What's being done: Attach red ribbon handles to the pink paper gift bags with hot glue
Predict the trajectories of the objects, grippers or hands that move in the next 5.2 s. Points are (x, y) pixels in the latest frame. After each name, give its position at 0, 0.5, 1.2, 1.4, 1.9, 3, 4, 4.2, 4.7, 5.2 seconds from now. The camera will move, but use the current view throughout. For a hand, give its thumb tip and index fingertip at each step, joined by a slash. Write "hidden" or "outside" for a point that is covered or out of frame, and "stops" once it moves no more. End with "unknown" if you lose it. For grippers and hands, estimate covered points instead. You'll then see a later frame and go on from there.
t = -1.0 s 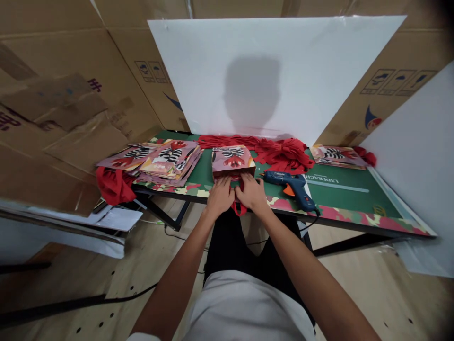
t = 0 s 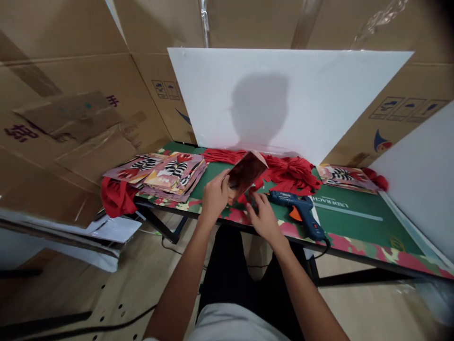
pink paper gift bag: (246, 175) (231, 200) (234, 186) (235, 186) (235, 187) (236, 191) (237, 191) (237, 191) (236, 190) (233, 186)
left hand: (227, 179)/(231, 174) (249, 240)/(249, 248) (221, 201)/(233, 189) (221, 199)/(233, 187) (219, 200)/(232, 187) (223, 204)/(236, 191) (225, 205)/(234, 192) (225, 205)/(234, 191) (224, 206)/(233, 191) (221, 210)/(223, 192)
right hand: (249, 204)/(249, 192) (242, 187)/(238, 184) (235, 218)/(232, 209) (235, 211)/(232, 204) (238, 212)/(233, 208) (235, 233)/(233, 216) (240, 239)/(234, 222) (241, 242)/(234, 223) (245, 242)/(235, 224) (255, 164)/(251, 162)

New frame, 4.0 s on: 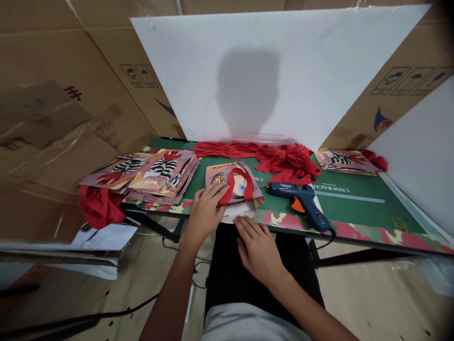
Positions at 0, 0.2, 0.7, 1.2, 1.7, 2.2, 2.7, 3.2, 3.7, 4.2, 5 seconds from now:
pink paper gift bag: (233, 187) (233, 186) (232, 186) (228, 182) (232, 189) (251, 173) (255, 193) (244, 193) (238, 194) (241, 190) (225, 194)
red ribbon strip: hidden hidden hidden hidden (245, 146) (333, 129) (242, 249) (251, 228) (253, 236) (254, 230) (256, 236)
left hand: (221, 203)/(230, 187) (222, 203)/(230, 187) (221, 204)/(229, 187) (217, 210)/(217, 191) (220, 221)/(233, 212) (226, 202)/(225, 194) (238, 216)/(223, 209) (230, 213)/(214, 208) (233, 216)/(217, 210) (238, 220)/(226, 206) (213, 224)/(197, 207)
right hand: (241, 237)/(233, 220) (242, 240)/(233, 221) (247, 243)/(235, 224) (250, 155)/(246, 153) (246, 148)/(246, 148) (338, 104)/(330, 86) (251, 224)/(246, 231) (244, 225)/(238, 225) (245, 230)/(239, 227) (245, 226)/(243, 228) (248, 235)/(257, 251)

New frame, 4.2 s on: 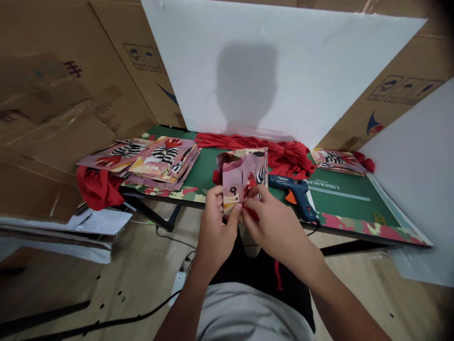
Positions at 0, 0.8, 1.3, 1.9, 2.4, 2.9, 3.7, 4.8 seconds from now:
pink paper gift bag: (243, 177) (228, 180) (219, 178) (224, 184) (218, 184) (216, 187) (223, 188) (220, 189)
red ribbon strip: (253, 214) (255, 219) (303, 242) (285, 252) (242, 219) (242, 224) (248, 224) (246, 218)
left hand: (240, 204)/(228, 191) (217, 205)/(202, 191) (218, 203)/(202, 189) (233, 212)/(210, 186) (235, 216)/(212, 190) (232, 217)/(212, 191) (239, 225)/(222, 190) (232, 220)/(217, 190)
right hand: (245, 210)/(243, 213) (247, 219)/(254, 233) unknown

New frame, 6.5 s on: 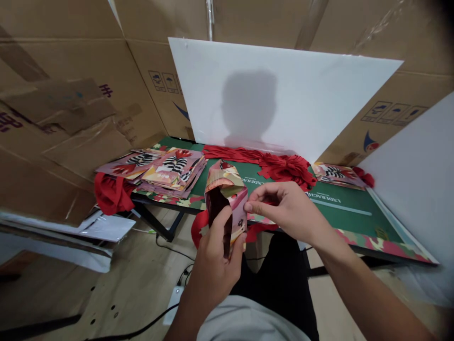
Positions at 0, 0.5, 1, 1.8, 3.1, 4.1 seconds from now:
pink paper gift bag: (229, 198) (230, 199) (227, 189) (228, 180) (229, 179) (246, 188)
red ribbon strip: (257, 228) (254, 231) (244, 230) (234, 226) (242, 221) (255, 226)
right hand: (241, 208)/(249, 209) (253, 209)/(253, 202) (246, 204)/(256, 201) (245, 202)/(237, 195) (242, 205)/(236, 194) (259, 232)/(257, 226)

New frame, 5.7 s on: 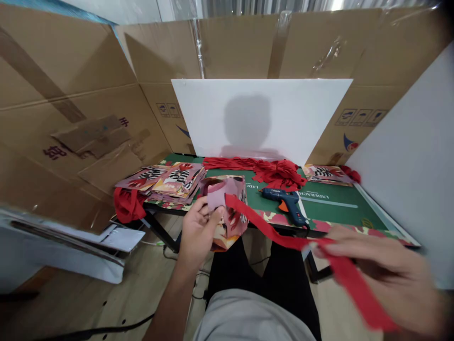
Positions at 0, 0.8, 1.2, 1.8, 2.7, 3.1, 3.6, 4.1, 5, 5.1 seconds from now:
pink paper gift bag: (227, 207) (256, 188) (256, 196) (262, 209) (264, 208) (263, 206) (260, 206) (263, 207) (267, 212) (269, 214)
red ribbon strip: hidden (268, 215) (273, 209) (280, 202) (274, 232) (276, 228) (280, 226) (286, 237) (282, 229) (284, 220)
left hand: (227, 206)/(218, 200) (265, 190)/(269, 183) (269, 192)/(274, 188) (274, 198)/(271, 186) (254, 192)/(266, 181) (253, 191)/(265, 179) (253, 191)/(264, 181) (255, 192)/(264, 181) (267, 204)/(276, 188) (271, 209)/(278, 191)

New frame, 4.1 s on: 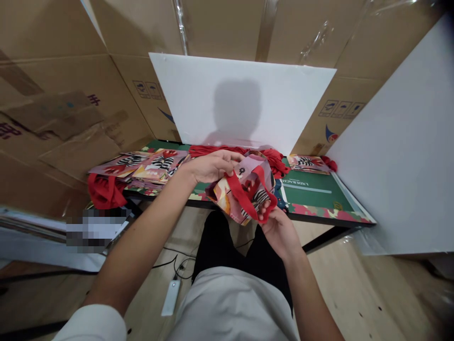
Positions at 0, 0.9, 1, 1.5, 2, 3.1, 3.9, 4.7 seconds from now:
pink paper gift bag: (243, 189) (246, 194) (247, 195) (243, 200) (239, 195) (235, 190) (239, 194) (235, 192)
red ribbon strip: (264, 217) (257, 207) (259, 199) (262, 216) (269, 218) (265, 217) (261, 210) (260, 223)
left hand: (235, 175)/(245, 165) (245, 186)/(255, 171) (249, 190)/(257, 174) (254, 186)/(247, 181) (249, 185)/(243, 183) (248, 188)/(240, 188) (247, 191)/(243, 191) (244, 186)/(238, 186)
right hand: (265, 213)/(267, 207) (257, 199)/(257, 191) (248, 193)/(252, 187) (256, 209)/(252, 214) (257, 213)/(255, 218) (253, 212)/(250, 216) (245, 225)/(255, 229) (243, 217)/(254, 213)

